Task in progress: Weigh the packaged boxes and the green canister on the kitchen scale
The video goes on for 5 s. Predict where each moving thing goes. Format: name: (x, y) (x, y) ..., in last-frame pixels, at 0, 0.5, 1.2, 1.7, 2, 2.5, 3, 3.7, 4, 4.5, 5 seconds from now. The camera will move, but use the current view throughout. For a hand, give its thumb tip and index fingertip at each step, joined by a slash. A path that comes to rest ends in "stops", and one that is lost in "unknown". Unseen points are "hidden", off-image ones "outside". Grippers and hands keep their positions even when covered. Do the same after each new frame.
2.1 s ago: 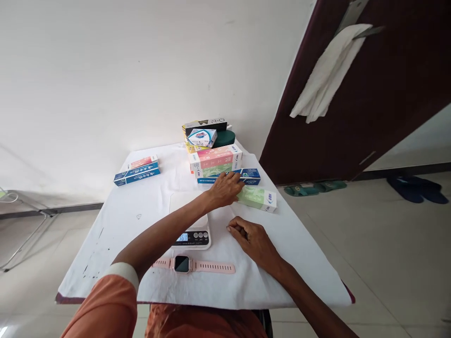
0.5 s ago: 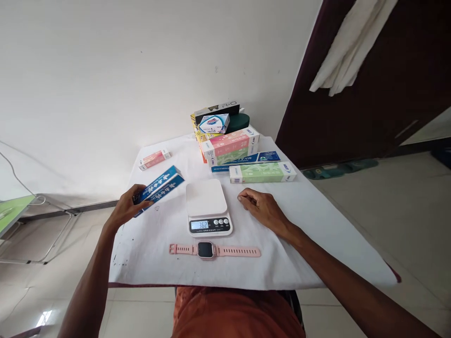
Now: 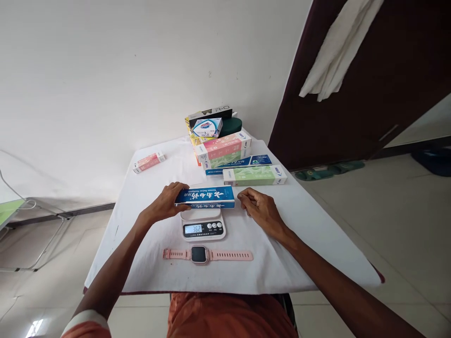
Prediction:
blue toothpaste box: (204, 196) (198, 199) (249, 169) (259, 164) (255, 167) stops
pink toothpaste box: (149, 162) (149, 162) (149, 162) (149, 162) (149, 162) (151, 162) (151, 163) (188, 191) (201, 197) (198, 198) (198, 198)
left hand: (189, 207)/(190, 191) (176, 193)/(171, 173) (232, 181)/(231, 164) (243, 177)/(243, 158) (167, 168)/(165, 158) (150, 170)/(149, 163) (151, 171)/(148, 164) (181, 203)/(181, 187) (194, 209)/(197, 191) (151, 188)/(156, 183) (192, 206)/(186, 189)
right hand: (239, 194)/(242, 203) (237, 196)/(239, 206) (251, 207)/(251, 212) (252, 209)/(251, 214) (247, 212)/(248, 215) (235, 206)/(238, 210) (237, 203)/(240, 209) (238, 203)/(239, 209) stops

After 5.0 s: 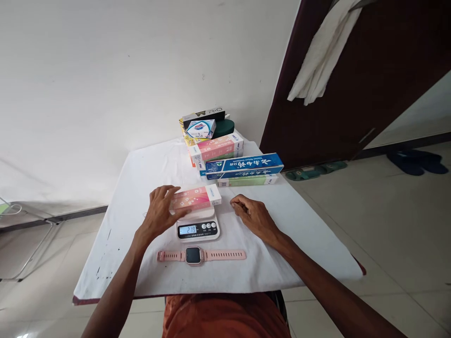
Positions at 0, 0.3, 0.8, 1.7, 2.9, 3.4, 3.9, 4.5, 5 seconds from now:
pink toothpaste box: (192, 199) (196, 193) (234, 158) stops
white and blue soap box: (200, 130) (200, 130) (200, 130) (207, 128) (192, 204) (190, 204) (190, 204) (190, 205) (156, 174)
left hand: (187, 207)/(181, 190) (193, 202)/(189, 188) (234, 165)/(227, 151) (198, 141)/(206, 119) (188, 214)/(193, 197) (187, 199)/(186, 182) (153, 192)/(151, 189) (193, 218)/(190, 194) (159, 180)/(154, 171)
right hand: (234, 203)/(233, 209) (234, 203)/(234, 209) (235, 203)/(234, 209) (225, 202)/(226, 208) stops

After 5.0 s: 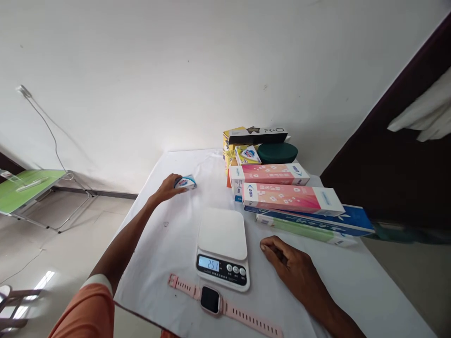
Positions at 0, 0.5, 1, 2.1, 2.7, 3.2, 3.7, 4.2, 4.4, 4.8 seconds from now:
white and blue soap box: (185, 182) (177, 161) (172, 164) stops
white and yellow soap box: (247, 155) (247, 155) (251, 150) (210, 186) (221, 229) (221, 229) (225, 228) (201, 175) (196, 154) (191, 158)
left hand: (187, 189)/(184, 179) (180, 166)/(175, 157) (258, 154)/(244, 144) (205, 193)/(203, 176) (207, 231)/(205, 206) (191, 213)/(188, 203) (233, 247)/(230, 213) (202, 183)/(200, 172) (197, 160)/(195, 152) (193, 162)/(190, 156)

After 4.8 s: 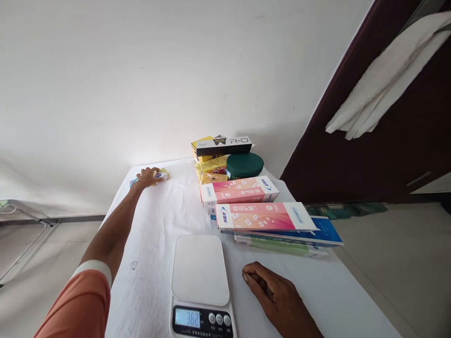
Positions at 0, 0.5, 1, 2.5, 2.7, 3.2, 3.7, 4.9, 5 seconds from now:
pink toothpaste box: (264, 216) (264, 216) (264, 216) (264, 216) (264, 216) (264, 216) (259, 218) (196, 265) (197, 267)
black and white R&O box: (223, 146) (223, 146) (224, 143) (205, 301) (166, 241) (144, 193) (140, 211) stops
left hand: (163, 179)/(159, 172) (166, 181)/(159, 167) (219, 151)/(214, 143) (190, 296)/(195, 269) (159, 244)/(159, 225) (145, 198)/(142, 189) (221, 223)/(218, 203) (185, 288)/(182, 259) (184, 291)/(181, 256)
right hand: (246, 274)/(248, 285) (246, 274)/(248, 285) (246, 277)/(248, 288) (243, 285)/(243, 288) (243, 285)/(245, 289) (243, 281)/(246, 288) (245, 281)/(247, 287) stops

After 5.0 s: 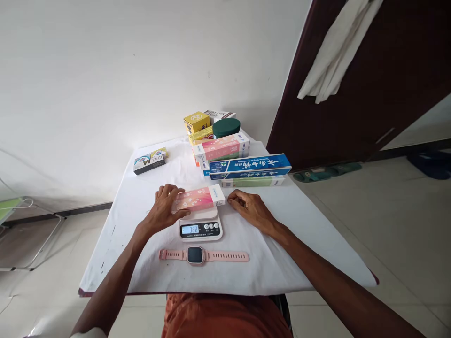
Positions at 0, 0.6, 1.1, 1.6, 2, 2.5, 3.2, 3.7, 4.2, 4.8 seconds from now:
blue toothpaste box: (249, 166) (249, 166) (249, 166) (249, 166) (249, 166) (256, 164) (223, 178) (199, 201) (193, 202) (195, 201)
pink toothpaste box: (197, 199) (195, 200) (199, 200) (150, 159) (150, 156) (147, 157) stops
left hand: (189, 211)/(185, 192) (150, 196)/(149, 192) (193, 211)/(190, 193) (148, 164)/(146, 158) (158, 157)/(151, 145) (239, 177)/(241, 161) (205, 191)/(207, 173) (186, 208)/(192, 191) (148, 193)/(145, 184) (183, 208)/(181, 191)

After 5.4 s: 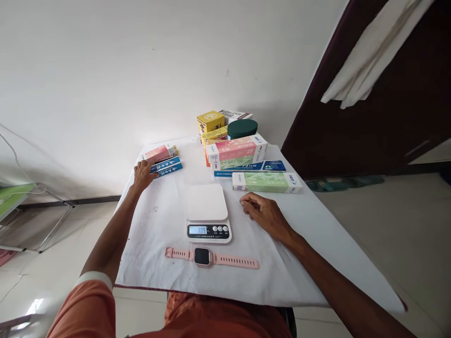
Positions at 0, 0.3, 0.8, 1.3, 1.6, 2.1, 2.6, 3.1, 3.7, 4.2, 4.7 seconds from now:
pink toothpaste box: (236, 148) (236, 148) (239, 147) (211, 175) (204, 200) (204, 201) (205, 202) (158, 174) stops
left hand: (157, 174)/(156, 166) (163, 169)/(163, 162) (236, 155)/(229, 139) (207, 186)/(201, 169) (198, 210)/(196, 192) (182, 192)/(172, 171) (199, 208)/(197, 192) (158, 179)/(155, 171) (254, 184)/(258, 174) (260, 190)/(274, 177) (261, 189)/(268, 174)

